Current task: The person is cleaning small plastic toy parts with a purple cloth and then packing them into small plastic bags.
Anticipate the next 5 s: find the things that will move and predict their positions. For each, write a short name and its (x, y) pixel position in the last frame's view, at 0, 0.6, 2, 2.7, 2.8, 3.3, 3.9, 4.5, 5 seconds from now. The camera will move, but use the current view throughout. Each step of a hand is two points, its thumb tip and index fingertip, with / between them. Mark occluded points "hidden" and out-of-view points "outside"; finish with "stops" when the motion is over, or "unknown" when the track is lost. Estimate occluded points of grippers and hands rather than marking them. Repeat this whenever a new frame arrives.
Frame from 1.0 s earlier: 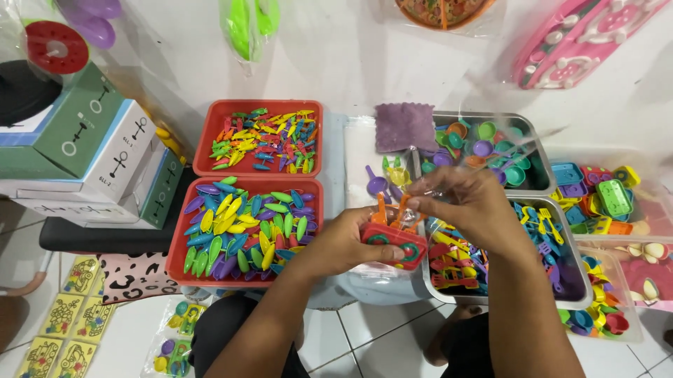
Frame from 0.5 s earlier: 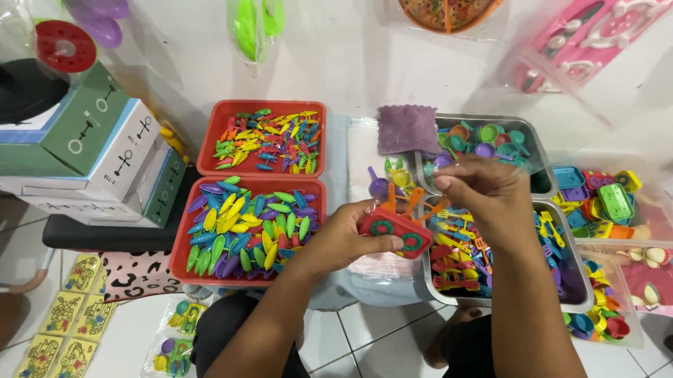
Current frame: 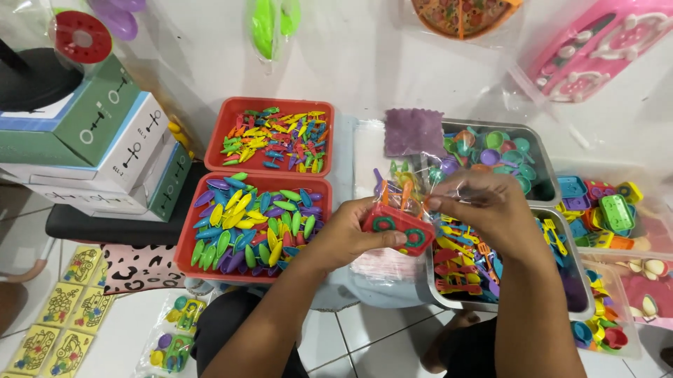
red toy stove with orange utensils: (399, 229) (403, 226) (415, 220) (376, 261) (373, 263) (368, 261) (370, 257) stops
clear plastic bag: (463, 173) (449, 162) (419, 177) (378, 211) (374, 212) (370, 210) stops
left hand: (395, 244)/(401, 218) (399, 242)/(403, 216) (389, 215)/(390, 179) (375, 164)/(380, 157) (374, 167)/(378, 161) (364, 167)/(370, 154) (363, 166)/(368, 154) (359, 164)/(363, 155) (356, 165)/(362, 157)
right hand: (434, 206)/(435, 196) (436, 198)/(441, 186) (417, 204)/(412, 204) (440, 182)/(435, 165) (440, 182)/(440, 162) (416, 162)/(417, 163) (387, 169)/(394, 168) (417, 208)/(419, 205) (423, 190)/(423, 192)

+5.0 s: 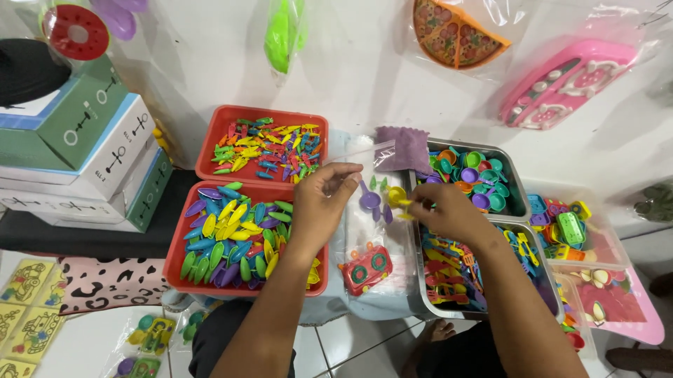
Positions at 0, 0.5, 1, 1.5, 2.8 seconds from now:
red toy stove with orange utensils: (367, 268) (369, 267) (358, 263) (357, 258) (369, 278)
clear plastic bag: (367, 220) (370, 221) (362, 229) (362, 228) (376, 245)
small yellow toy piece: (407, 213) (395, 205) (396, 197) hidden hidden
small purple oblong toy piece: (387, 214) (387, 214) hidden hidden (472, 188)
left hand: (357, 180)/(363, 172) (359, 182)/(365, 174) (379, 195)/(382, 186) (379, 195)/(383, 185) (391, 225)/(394, 212)
right hand: (414, 207)/(413, 209) (412, 204)/(403, 204) (372, 191)/(363, 179) (391, 188)/(386, 177) (470, 200)/(472, 176)

